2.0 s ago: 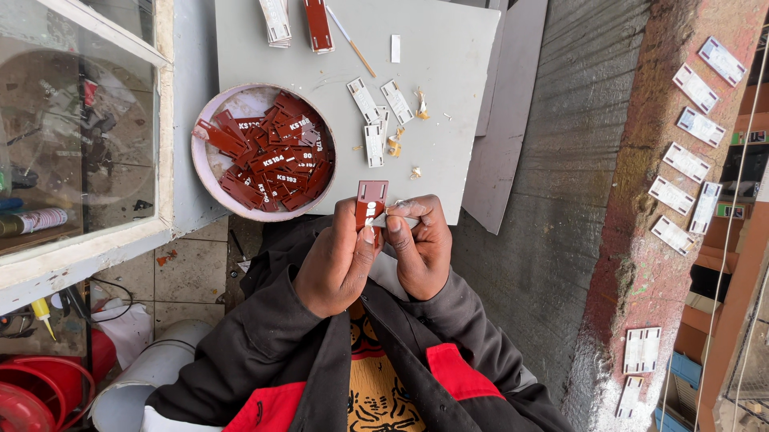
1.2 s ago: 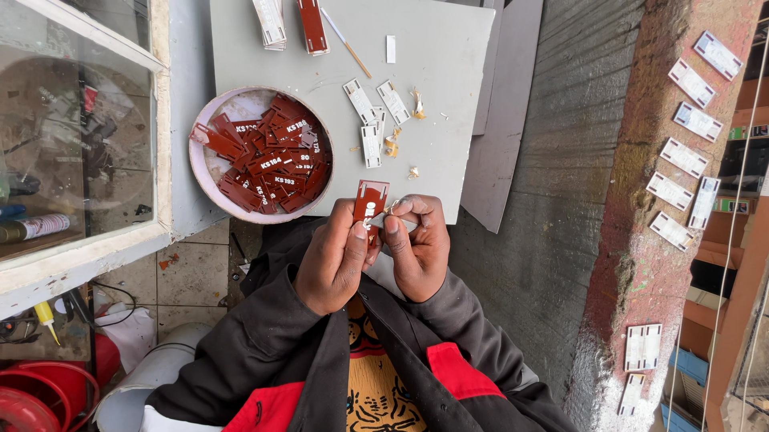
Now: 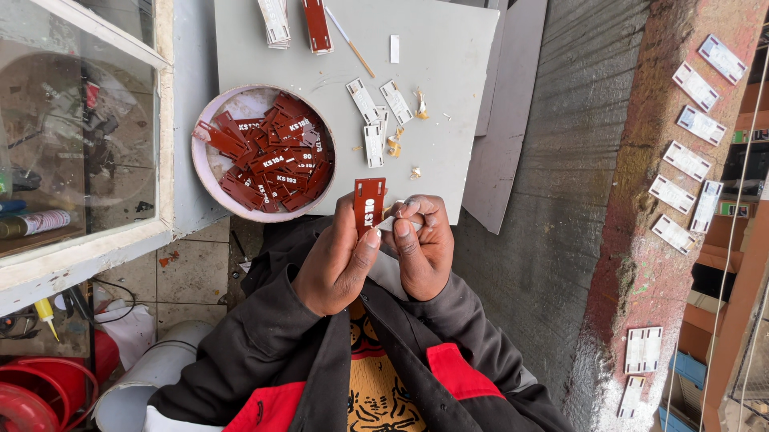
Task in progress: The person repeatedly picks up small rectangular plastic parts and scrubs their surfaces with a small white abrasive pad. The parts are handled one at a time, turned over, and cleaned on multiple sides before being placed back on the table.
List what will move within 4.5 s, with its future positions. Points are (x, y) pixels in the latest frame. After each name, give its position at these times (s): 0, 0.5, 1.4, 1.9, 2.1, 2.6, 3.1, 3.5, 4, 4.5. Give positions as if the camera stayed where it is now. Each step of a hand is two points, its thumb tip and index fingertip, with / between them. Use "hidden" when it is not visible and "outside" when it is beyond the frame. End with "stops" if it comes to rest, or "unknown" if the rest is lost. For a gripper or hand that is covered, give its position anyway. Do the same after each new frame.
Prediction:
small white scraper blade: (399, 224) (402, 225) (415, 220) (407, 219) (407, 220) (407, 221) (403, 222) (420, 218) (402, 219) (397, 217)
left hand: (368, 223)/(383, 193) (360, 225)/(384, 210) (356, 207)/(388, 196) (366, 218)/(388, 213) (362, 219)/(385, 219) (370, 225)/(383, 230) (369, 224)/(383, 231) (368, 217)/(381, 217) (368, 208)/(372, 202) (366, 212)/(373, 217)
right hand: (401, 219)/(406, 214) (406, 221)/(405, 215) (414, 224)/(415, 212) (406, 217)/(407, 209) (407, 217)/(408, 207) (407, 220)/(409, 209) (409, 222)/(409, 212) (420, 217)/(420, 209) (409, 221)/(410, 202) (397, 217)/(401, 207)

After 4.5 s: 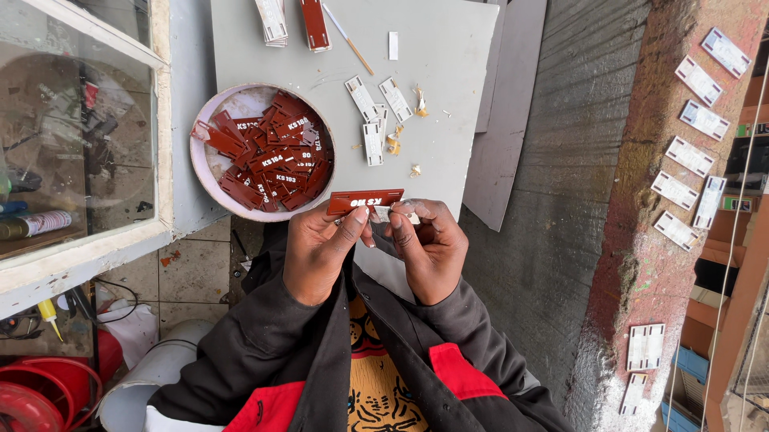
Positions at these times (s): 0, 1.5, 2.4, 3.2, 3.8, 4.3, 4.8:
red plastic tag marked KS 110: (365, 200) (364, 206) (367, 204) (358, 229) (364, 228) stops
left hand: (364, 211)/(371, 216) (372, 217)/(371, 201) (369, 215)/(375, 214) (363, 237)/(368, 241) (368, 236)/(376, 245) stops
right hand: (395, 216)/(400, 206) (394, 218)/(409, 208) (396, 218)/(411, 212) (398, 230)/(412, 221) (398, 228)/(406, 215) (395, 227)/(403, 214) (391, 228)/(398, 217)

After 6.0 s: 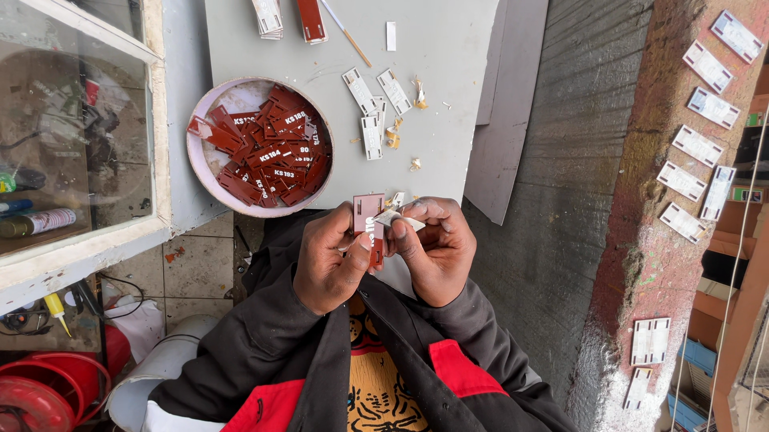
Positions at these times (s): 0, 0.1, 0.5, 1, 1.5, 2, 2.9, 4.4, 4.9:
red plastic tag marked KS 110: (369, 228) (367, 223) (366, 215) (367, 213) (366, 213) (368, 216) (366, 215) (429, 176) (431, 167)
small white scraper blade: (399, 221) (403, 218) (409, 208) (408, 214) (407, 217) (410, 220) (410, 219) hidden hidden
left hand: (367, 234)/(379, 238) (365, 233)/(378, 233) (368, 226)/(382, 223) (363, 220)/(380, 230) (364, 222)/(377, 231) (362, 225)/(375, 233) (361, 223)/(374, 234) (369, 206)/(376, 188) (364, 206)/(376, 208)
right hand: (399, 224)/(407, 210) (398, 222)/(411, 197) (414, 207)/(403, 194) (388, 211)/(389, 209) (388, 213)/(388, 214) (389, 214)/(389, 215) (390, 213)/(389, 215) (461, 176)/(462, 181) (460, 169)/(460, 171)

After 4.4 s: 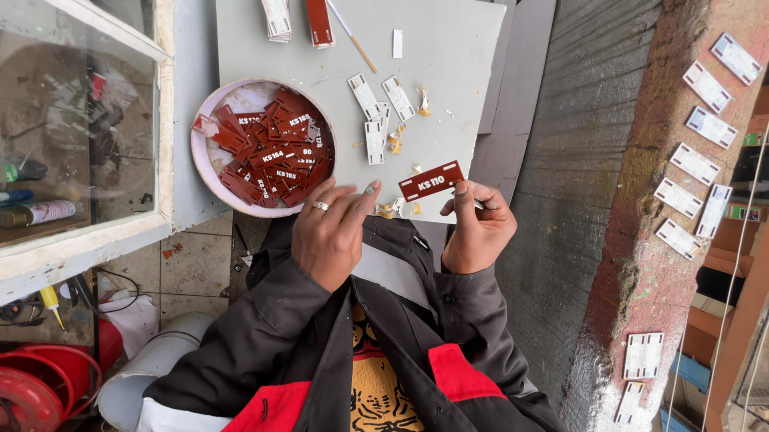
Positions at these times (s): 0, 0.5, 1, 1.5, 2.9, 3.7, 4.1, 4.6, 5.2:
red plastic tag marked KS 110: (431, 181) (433, 175) (364, 159) (292, 118) stops
red plastic tag covered in white film: (374, 143) (374, 143) (374, 143) (374, 143) (347, 204) (342, 223) stops
left hand: (371, 209)/(378, 192) (366, 209)/(377, 211) (360, 185)/(358, 157) (289, 148)/(259, 127) (375, 220)/(358, 203) (373, 230)/(364, 217) stops
right hand: (462, 183)/(463, 187) (462, 175)/(461, 178) (392, 160)/(392, 160) (359, 153)/(391, 143) (404, 226)/(411, 211) (397, 228)/(405, 217) (397, 230)/(404, 220) (397, 232)/(405, 221) (395, 230)/(399, 224)

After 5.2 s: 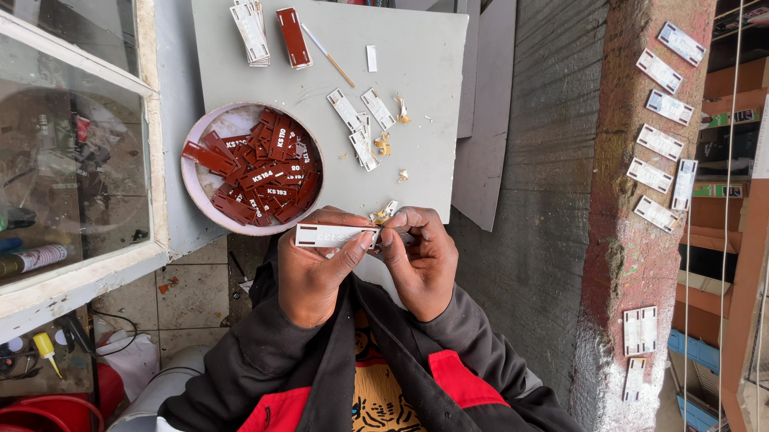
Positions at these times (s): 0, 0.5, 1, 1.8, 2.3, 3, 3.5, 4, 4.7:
small white scraper blade: (402, 238) (404, 236) (411, 232) (418, 255) (430, 237) (416, 248) (419, 253) (435, 251) (447, 250)
red plastic tag covered in white film: (336, 238) (338, 238) (352, 239) (359, 246) (355, 244) (358, 244) (363, 243) (368, 238) (359, 230)
left hand: (372, 234)/(362, 223) (375, 234)/(366, 223) (376, 239)/(378, 214) (384, 245)/(381, 217) (383, 240)/(376, 216) (383, 240)/(378, 214) (384, 236)/(380, 213) (385, 231)/(384, 211) (377, 227)/(379, 204)
right hand: (389, 232)/(392, 226) (383, 231)/(391, 228) (394, 225)/(401, 224) (389, 260)/(399, 255) (427, 216)/(422, 212) (383, 242)/(389, 239) (387, 253)/(392, 254) (406, 247)/(411, 253) (417, 246)/(424, 249)

